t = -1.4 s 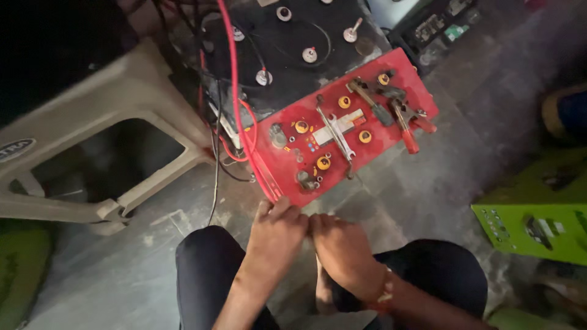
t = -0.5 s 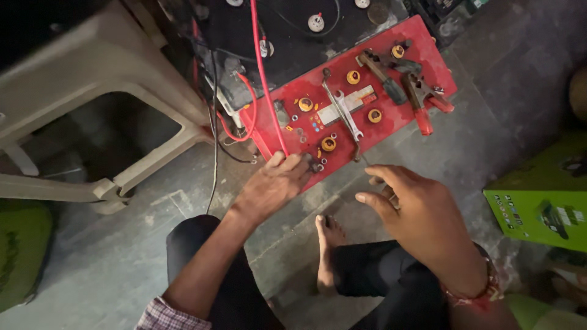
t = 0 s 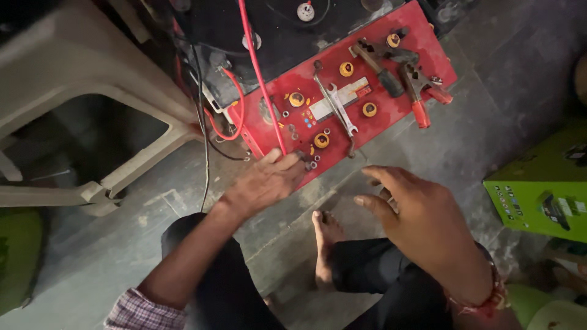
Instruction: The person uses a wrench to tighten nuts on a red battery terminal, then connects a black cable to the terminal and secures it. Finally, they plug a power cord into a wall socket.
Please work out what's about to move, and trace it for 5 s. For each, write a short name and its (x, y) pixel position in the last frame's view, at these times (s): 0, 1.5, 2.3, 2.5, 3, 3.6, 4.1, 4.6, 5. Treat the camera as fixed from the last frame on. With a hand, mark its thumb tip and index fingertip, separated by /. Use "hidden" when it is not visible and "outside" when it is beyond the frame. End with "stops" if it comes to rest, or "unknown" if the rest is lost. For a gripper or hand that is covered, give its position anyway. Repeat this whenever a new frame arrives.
long red cable: (260, 81) (283, 95) (286, 94) stops
small metal nut: (317, 158) hidden hidden hidden hidden hidden hidden (321, 171) (322, 171)
left hand: (288, 178)/(299, 168) (302, 180)/(305, 180) (306, 178)/(306, 178) stops
right hand: (362, 201)/(367, 172) (322, 171)/(318, 165) (327, 190)/(323, 174) (334, 187)/(328, 180) (333, 161)/(332, 159) (326, 164)/(324, 167) (333, 166)/(323, 163) (325, 161)/(323, 161) (329, 164)/(324, 161)

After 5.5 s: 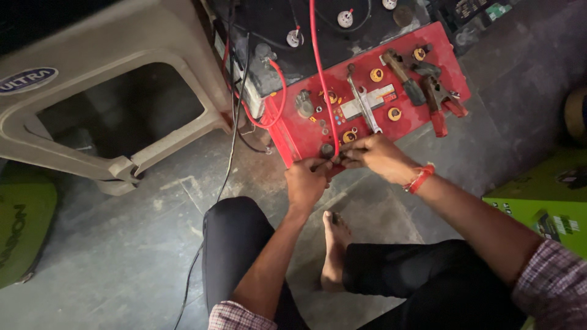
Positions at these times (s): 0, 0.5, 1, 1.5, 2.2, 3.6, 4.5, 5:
right hand: (348, 153)/(341, 153) (344, 152)/(347, 163) (347, 159)/(335, 153) (345, 158)/(345, 151) (346, 153)/(341, 149) (357, 177)/(349, 162) (361, 174)/(345, 156) (356, 158)/(348, 154)

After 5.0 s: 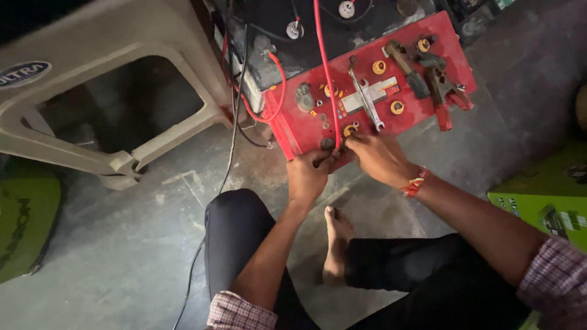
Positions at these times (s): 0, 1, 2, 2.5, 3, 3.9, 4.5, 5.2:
long red cable: (327, 75) (335, 76) (338, 77) (331, 78) (334, 79) (332, 77) (332, 67) (327, 62)
right hand: (362, 152)/(353, 147) (349, 145)/(347, 159) (349, 144)/(348, 159) (351, 142)/(353, 159) (348, 148)/(345, 157) stops

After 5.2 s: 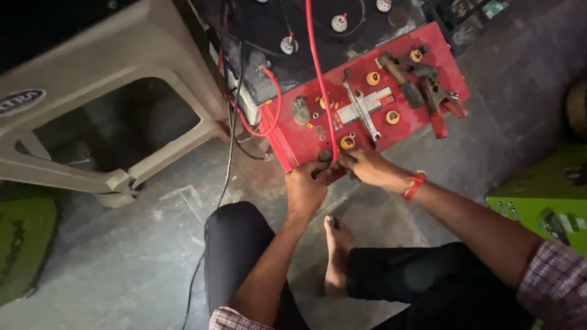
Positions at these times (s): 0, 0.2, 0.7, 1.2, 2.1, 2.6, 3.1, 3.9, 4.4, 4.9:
silver open-end wrench: (368, 116) (368, 116) (368, 116) (368, 116) (368, 116) (368, 116) (368, 116) (368, 116) (363, 117) (379, 108)
right hand: (343, 160)/(341, 170) (343, 158)/(341, 168) (341, 159)/(342, 173) (342, 157)/(342, 166) (345, 160)/(342, 171) (345, 160)/(340, 171) (342, 165)/(335, 172) (341, 160)/(347, 164) (372, 120)/(364, 114) (379, 109)/(382, 109)

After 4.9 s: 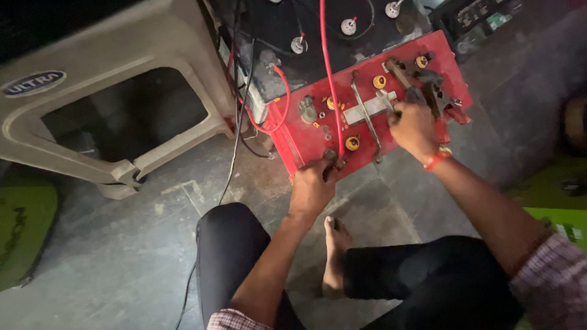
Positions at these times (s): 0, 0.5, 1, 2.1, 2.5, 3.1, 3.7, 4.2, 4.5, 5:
long red cable: (330, 79) (338, 86) (341, 86) (343, 76) (338, 84) (345, 85) (351, 87) (350, 90) (347, 87) (346, 80)
silver open-end wrench: (390, 110) (364, 181) (359, 182) (350, 134) (374, 151) (380, 180) (368, 186) (368, 183) (365, 183) (371, 171)
small metal nut: (343, 163) (351, 165) (351, 167) hidden hidden (358, 161) (361, 162) (359, 165) (357, 163) hidden
left hand: (334, 168)/(334, 163) (339, 170)/(335, 164) (338, 171)/(336, 166) (342, 168)/(339, 163) (342, 167)/(340, 161) (356, 165)/(345, 161) (358, 169)/(347, 165) (349, 169)/(346, 165) (353, 171)/(343, 166) (353, 166)/(346, 162)
right hand: (389, 111)/(392, 111) (368, 196)/(374, 190) (361, 189)/(363, 187) (347, 124)/(352, 123) (376, 150)/(381, 146) (383, 188)/(389, 183) (366, 202)/(366, 197) (371, 192)/(368, 187) (367, 193)/(365, 188) (371, 174)/(373, 157)

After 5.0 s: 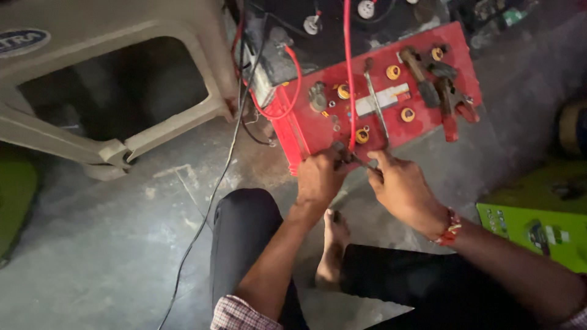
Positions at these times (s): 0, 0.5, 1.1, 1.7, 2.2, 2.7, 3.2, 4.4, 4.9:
silver open-end wrench: (371, 169) (368, 159) (366, 168) (359, 171) (354, 174) (370, 170) (358, 171) (361, 174) (362, 176)
left hand: (352, 163)/(344, 159) (340, 162)/(340, 161) (339, 160)/(344, 158) (346, 159)/(343, 157) (344, 161)/(342, 158) (345, 160)/(342, 154) (346, 161)/(343, 156) (346, 160)/(344, 155) (340, 160)/(344, 149)
right hand: (370, 172)/(373, 154) (366, 159)/(370, 157) (366, 176)/(371, 173) (349, 177)/(351, 176) (360, 194)/(362, 185) (378, 185)/(378, 178) (361, 185)/(362, 174) (368, 186)/(368, 182) (367, 190)/(368, 180)

